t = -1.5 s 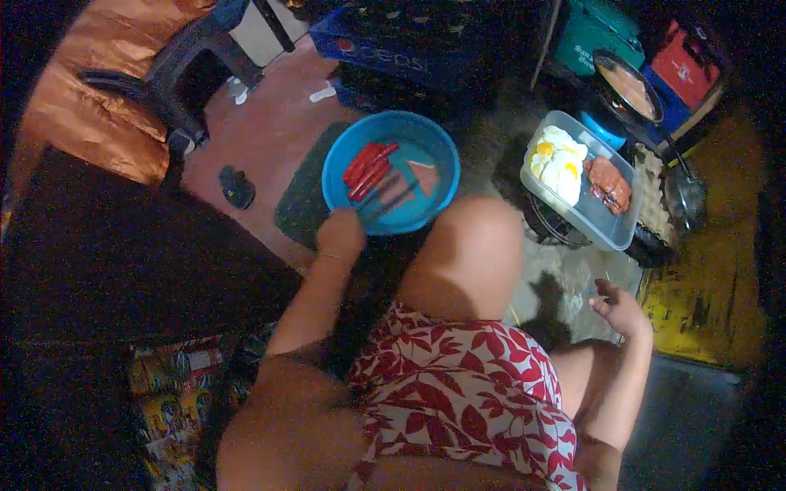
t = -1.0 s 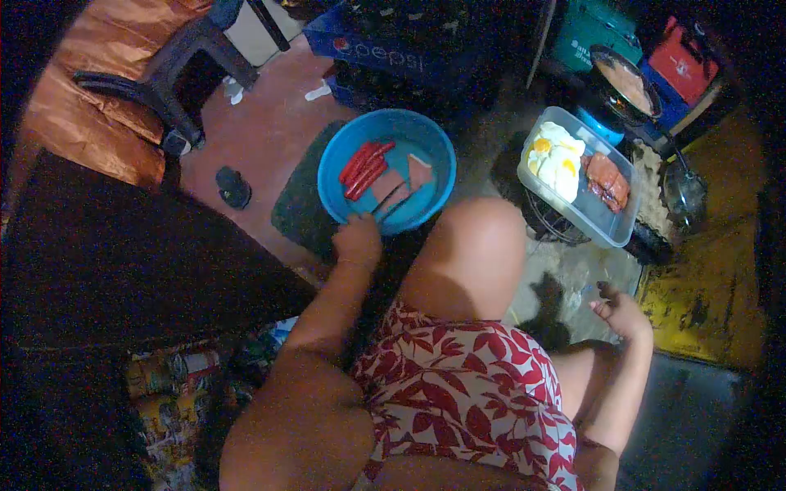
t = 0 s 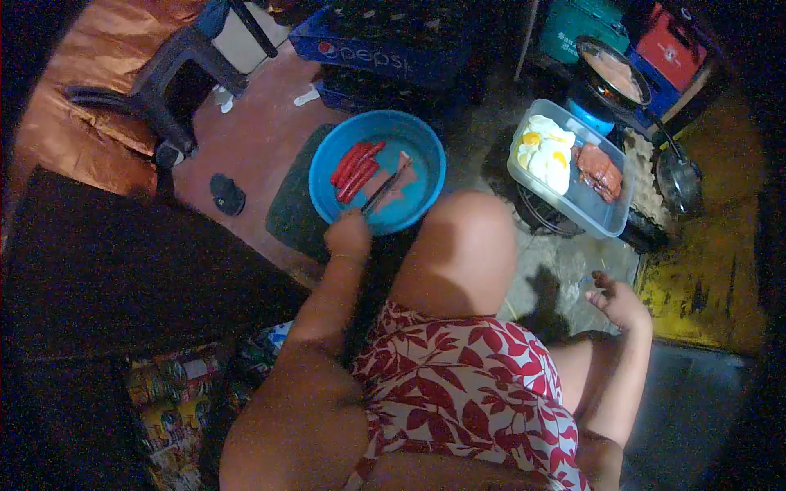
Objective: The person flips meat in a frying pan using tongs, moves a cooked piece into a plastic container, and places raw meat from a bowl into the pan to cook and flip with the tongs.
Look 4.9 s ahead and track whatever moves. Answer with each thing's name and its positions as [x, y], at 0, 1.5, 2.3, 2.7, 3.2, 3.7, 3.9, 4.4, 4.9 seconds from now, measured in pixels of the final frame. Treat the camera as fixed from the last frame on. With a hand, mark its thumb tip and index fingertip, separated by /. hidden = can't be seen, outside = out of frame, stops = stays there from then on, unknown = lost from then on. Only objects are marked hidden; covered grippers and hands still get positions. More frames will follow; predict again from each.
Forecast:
metal tongs with red handles: [381, 193] [349, 217] [356, 214] [350, 182] [360, 184] [366, 169] [372, 167] [405, 135] [564, 93]
raw pink meat slice: [381, 188] [381, 188] [381, 188] [379, 156] hidden hidden hidden hidden hidden
left hand: [357, 221]/[355, 220] [332, 248]/[322, 251] [338, 240]/[335, 251] [331, 213]/[325, 213] [344, 216]/[337, 213] [356, 206]/[361, 212] [358, 205]/[359, 211] [383, 176]/[387, 183] [542, 115]/[543, 128]

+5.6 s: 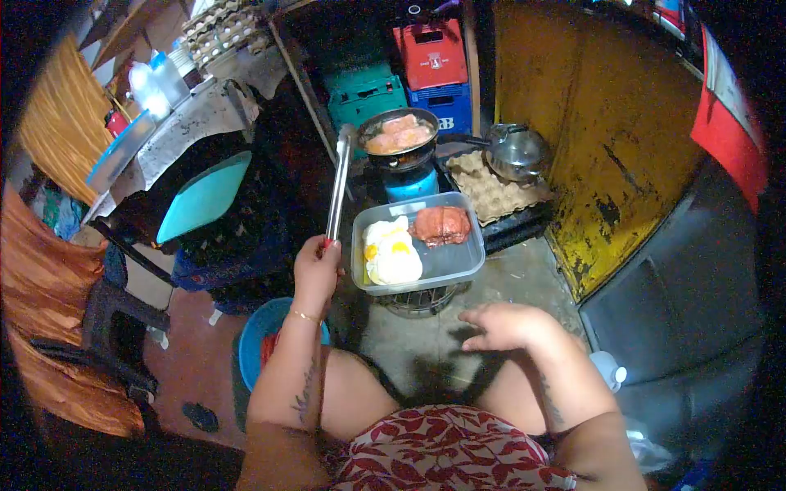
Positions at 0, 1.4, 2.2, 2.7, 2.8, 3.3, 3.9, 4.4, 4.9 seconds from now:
metal tongs with red handles: [338, 196] [390, 126] [378, 131] [374, 131] [373, 133] [402, 137] [390, 122] [396, 143] [368, 135]
part-fried meat slice: [413, 135] [413, 135] [413, 135] [413, 135] [413, 135] [413, 135] [419, 116] [424, 131] [431, 129]
left hand: [338, 242]/[337, 244] [378, 131]/[374, 133] [359, 148]/[355, 150] [352, 145]/[347, 145] [351, 144]/[347, 144] [378, 140]/[377, 140] [371, 139]/[363, 135] [379, 161]/[369, 166] [339, 138]/[336, 135]
right hand: [467, 346]/[466, 317] [486, 305]/[473, 296] [484, 320]/[476, 296] [485, 325]/[479, 301] [486, 324]/[482, 299] [489, 322]/[483, 294] [489, 321]/[483, 295] [492, 322]/[485, 298] [490, 323]/[481, 292]

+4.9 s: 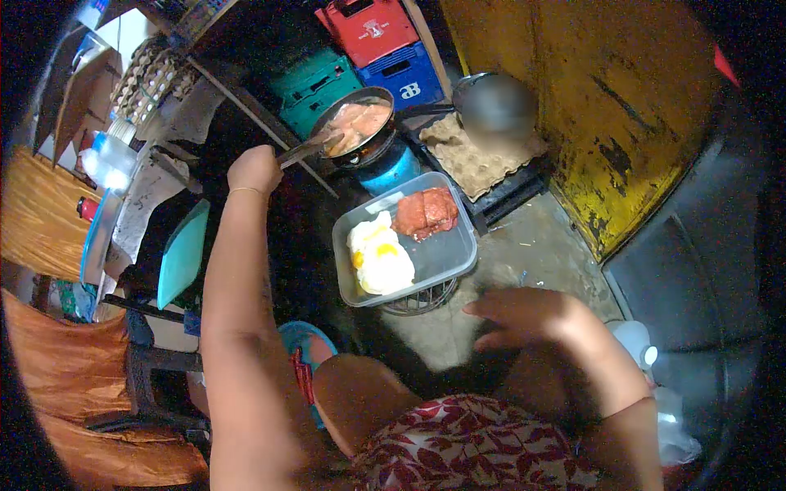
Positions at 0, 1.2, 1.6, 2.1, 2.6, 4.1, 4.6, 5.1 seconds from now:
metal tongs with red handles: [303, 150] [305, 138] [324, 151] [308, 156] [305, 159] [309, 148] [310, 145] [319, 156]
left hand: [272, 167]/[269, 163] [260, 154]/[265, 152] [285, 170]/[283, 169] [283, 178]/[273, 176] [279, 175]/[269, 187] [275, 166]/[275, 164] [284, 168]/[281, 166] [288, 174]/[286, 174]

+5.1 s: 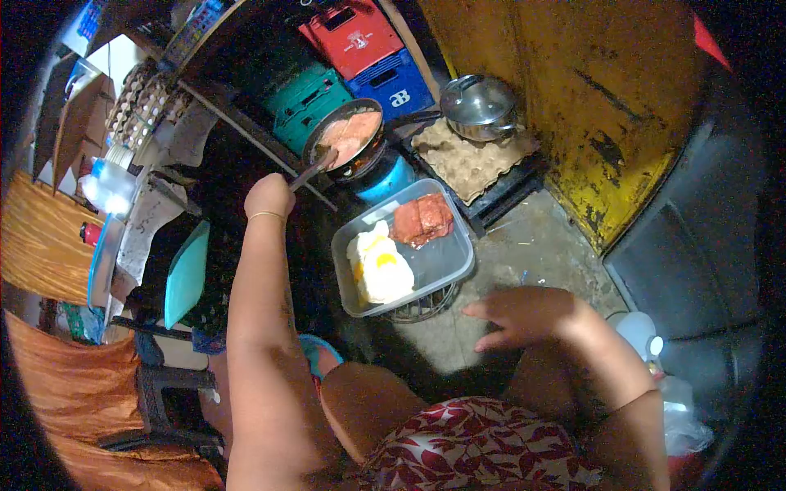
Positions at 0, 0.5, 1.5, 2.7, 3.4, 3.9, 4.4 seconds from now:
metal tongs with red handles: [311, 172] [313, 172] [312, 223] [299, 207] [304, 166] [338, 147] [341, 149]
left hand: [282, 192]/[281, 192] [287, 188]/[288, 188] [317, 247]/[325, 248] [285, 236]/[288, 234] [278, 184]/[279, 185] [316, 162]/[317, 165] [314, 171]/[318, 171]
right hand: [478, 350]/[470, 310] [479, 350]/[471, 312] [467, 344]/[468, 308] [465, 363]/[468, 323] [472, 340]/[471, 309] [476, 333]/[473, 304] [475, 340]/[471, 311]

